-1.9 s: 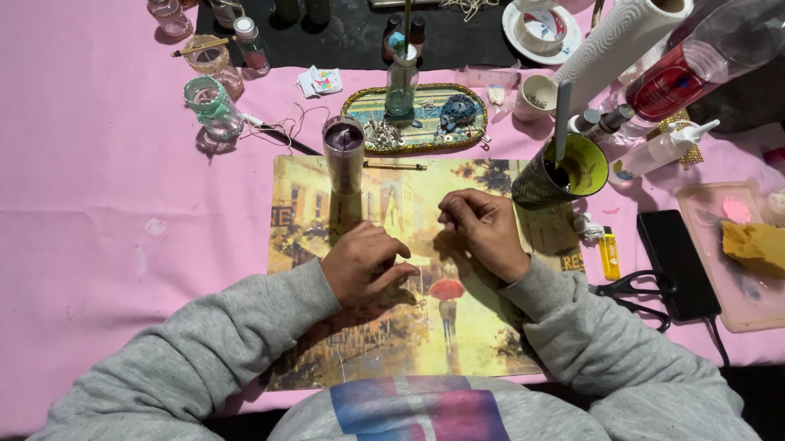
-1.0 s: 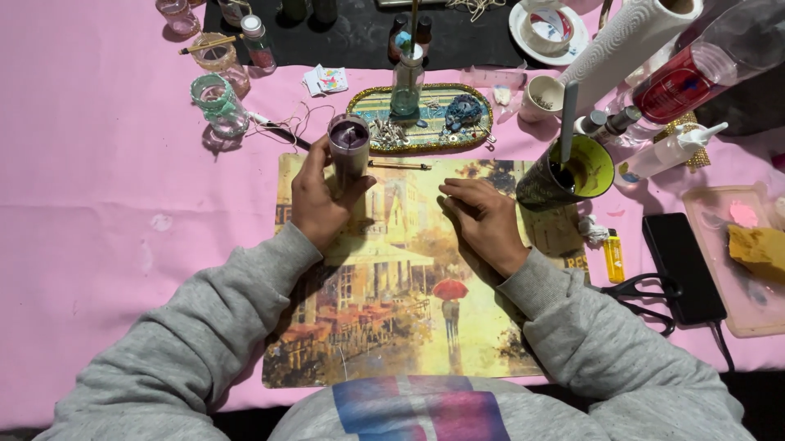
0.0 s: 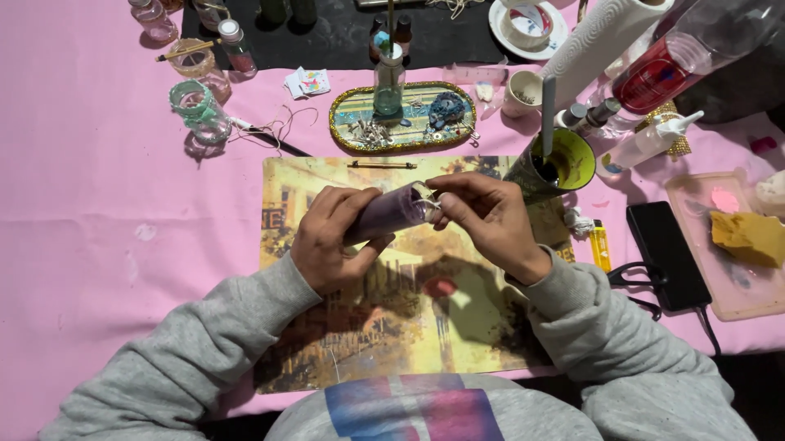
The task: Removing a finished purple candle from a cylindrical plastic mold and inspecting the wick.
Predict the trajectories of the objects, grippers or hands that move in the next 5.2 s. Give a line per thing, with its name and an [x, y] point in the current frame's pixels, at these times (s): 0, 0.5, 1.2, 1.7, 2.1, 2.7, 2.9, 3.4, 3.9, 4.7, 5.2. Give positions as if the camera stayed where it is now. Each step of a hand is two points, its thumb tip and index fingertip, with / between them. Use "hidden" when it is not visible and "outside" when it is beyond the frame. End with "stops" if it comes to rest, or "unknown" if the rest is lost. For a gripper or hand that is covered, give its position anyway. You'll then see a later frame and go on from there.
purple candle in clear cylindrical plastic mold: [385, 214] [387, 223] [386, 235] [384, 243] [384, 243] [375, 236] [376, 235] [378, 238] [378, 238] [379, 240] [377, 244]
left hand: [381, 241]/[376, 190] [376, 247]/[380, 197] [371, 254]/[375, 206] [363, 269]/[376, 211] [362, 269]/[378, 216] [364, 260]/[370, 213] [362, 262]/[372, 212] [367, 263]/[374, 213] [364, 265]/[373, 214] [365, 268]/[374, 213] [370, 269]/[370, 214]
right hand: [444, 200]/[432, 186] [459, 203]/[464, 194] [458, 236]/[455, 218] [448, 259]/[432, 245] [455, 247]/[444, 249] [568, 148]/[573, 142] [573, 166]/[568, 153] [552, 163]/[564, 153] [564, 162]/[565, 147] [440, 243]/[434, 221] [422, 243]/[422, 230]

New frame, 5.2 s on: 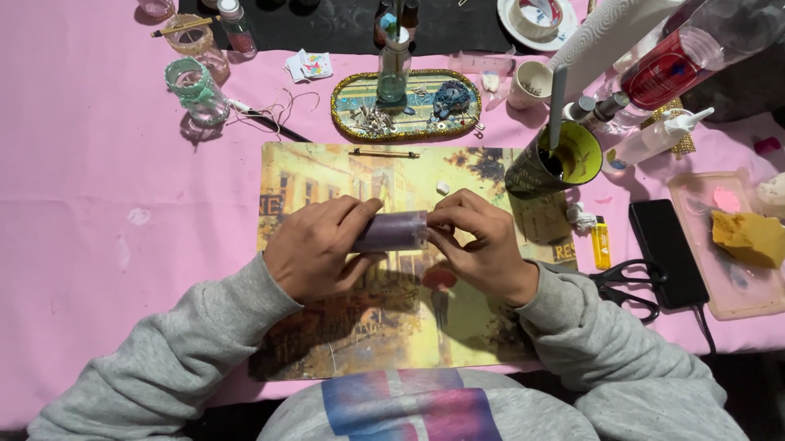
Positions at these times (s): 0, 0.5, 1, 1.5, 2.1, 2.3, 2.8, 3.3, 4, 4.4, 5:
purple candle in clear cylindrical plastic mold: [381, 232] [390, 237] [394, 239] [392, 236] [484, 152] [518, 133] [527, 130] [526, 130] [526, 130] [540, 134] [537, 132]
left hand: [374, 257]/[376, 201] [388, 260]/[371, 219] [393, 270]/[371, 224] [390, 268]/[366, 230] [477, 188]/[466, 134] [509, 168]/[484, 126] [521, 164]/[489, 135] [521, 165]/[491, 137] [517, 169]/[483, 138] [527, 170]/[497, 135] [525, 167]/[492, 128]
right hand: [427, 232]/[428, 219] [444, 230]/[441, 219] [451, 228]/[446, 219] [449, 221]/[445, 215] [545, 148]/[548, 140] [569, 134]/[574, 127] [570, 130]/[576, 125] [571, 127]/[575, 123] [587, 126]/[581, 123] [611, 101]/[574, 108] [612, 100]/[581, 114]

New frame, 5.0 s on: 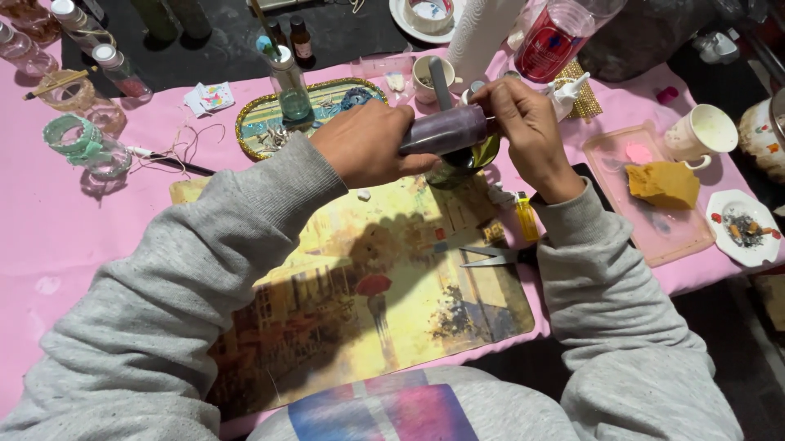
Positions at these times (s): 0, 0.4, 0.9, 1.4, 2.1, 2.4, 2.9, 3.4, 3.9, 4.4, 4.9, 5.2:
purple candle in clear cylindrical plastic mold: [439, 131] [432, 128] [432, 130] [432, 139] [433, 138] [434, 129] [434, 128] [429, 126] [418, 131] [365, 189] [316, 273] [303, 300]
left hand: [434, 167]/[398, 136] [425, 163]/[394, 126] [423, 167]/[391, 128] [429, 170]/[399, 138] [429, 172]/[402, 137] [430, 163]/[402, 124] [427, 162]/[401, 113] [424, 161]/[392, 121] [414, 168]/[385, 132] [366, 229]/[351, 176] [315, 309]/[326, 270] [302, 320]/[332, 293]
right hand: [496, 89]/[477, 105] [471, 145]/[461, 95] [479, 96]/[459, 92] [472, 80]/[467, 119] [471, 90]/[471, 118] [471, 82]/[470, 112] [472, 75]/[467, 112] [479, 102]/[474, 103] [485, 101]/[474, 89] [477, 125]/[462, 106] [372, 251]/[364, 226] [351, 265]/[347, 251]

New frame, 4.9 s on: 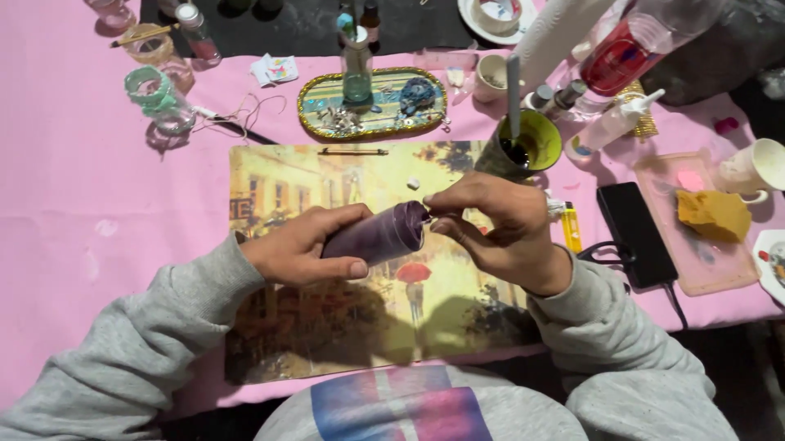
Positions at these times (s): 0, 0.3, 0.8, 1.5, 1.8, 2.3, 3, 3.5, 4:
purple candle in clear cylindrical plastic mold: [372, 239] [351, 264] [340, 280] [335, 284] [340, 282] [342, 281] [338, 290] stops
left hand: [364, 274]/[373, 240] [347, 283]/[371, 265] [349, 309]/[377, 273] [352, 306]/[375, 273] [354, 311]/[374, 275] [355, 315]/[363, 293] [348, 326]/[365, 300] [344, 320]/[366, 302] [343, 321]/[363, 303]
right hand: [433, 226]/[432, 200] [407, 237]/[407, 222] [394, 243]/[395, 240] [399, 247]/[392, 237] [405, 237]/[394, 235] [412, 228]/[402, 226] [393, 289]/[373, 241] [395, 284]/[379, 240] [387, 289]/[372, 243]

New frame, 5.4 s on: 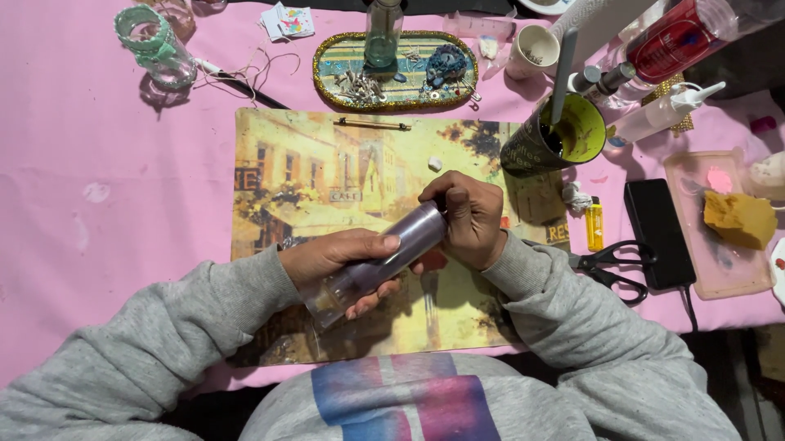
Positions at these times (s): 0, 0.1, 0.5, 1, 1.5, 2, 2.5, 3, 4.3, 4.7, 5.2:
purple candle in clear cylindrical plastic mold: [378, 262] [378, 262] [372, 264] [367, 249] [367, 254] [365, 255] [365, 255] [365, 259] stops
left hand: [395, 241]/[415, 273] [393, 242]/[414, 272] [385, 247]/[411, 277] [366, 228]/[400, 256] [368, 237]/[394, 267] [369, 245]/[380, 270] [372, 254]/[387, 269] [370, 286]/[391, 278] [369, 294]/[387, 281] [369, 293]/[387, 278] [368, 261]/[390, 272]
right hand: [456, 192]/[427, 198] [454, 191]/[428, 197] [472, 176]/[437, 184] [435, 190]/[433, 190] [436, 192]/[441, 180] [442, 216]/[431, 203] [445, 212]/[432, 197] [441, 209]/[428, 195] [434, 211]/[421, 198] [432, 205]/[420, 193] [450, 181]/[440, 167]

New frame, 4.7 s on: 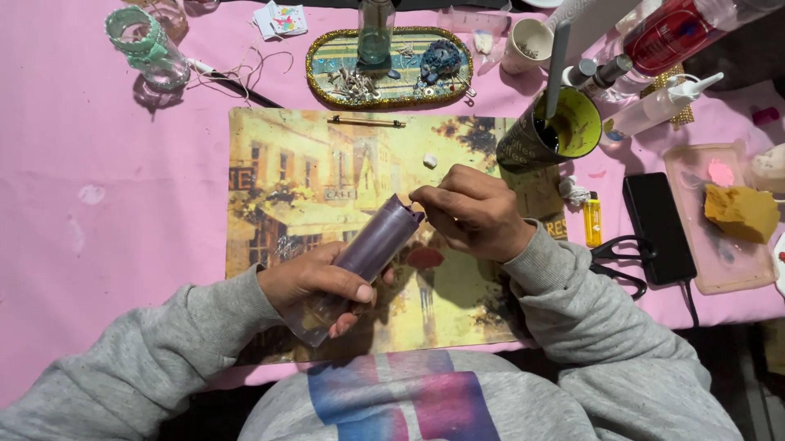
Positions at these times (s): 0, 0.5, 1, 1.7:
purple candle in clear cylindrical plastic mold: [361, 263] [363, 262] [405, 223] [448, 352]
left hand: [367, 294]/[385, 279] [364, 262]/[388, 273] [377, 166]/[415, 186] [423, 191]/[482, 240]
right hand: [428, 205]/[415, 193] [446, 180]/[435, 167] [392, 288]/[392, 211] outside

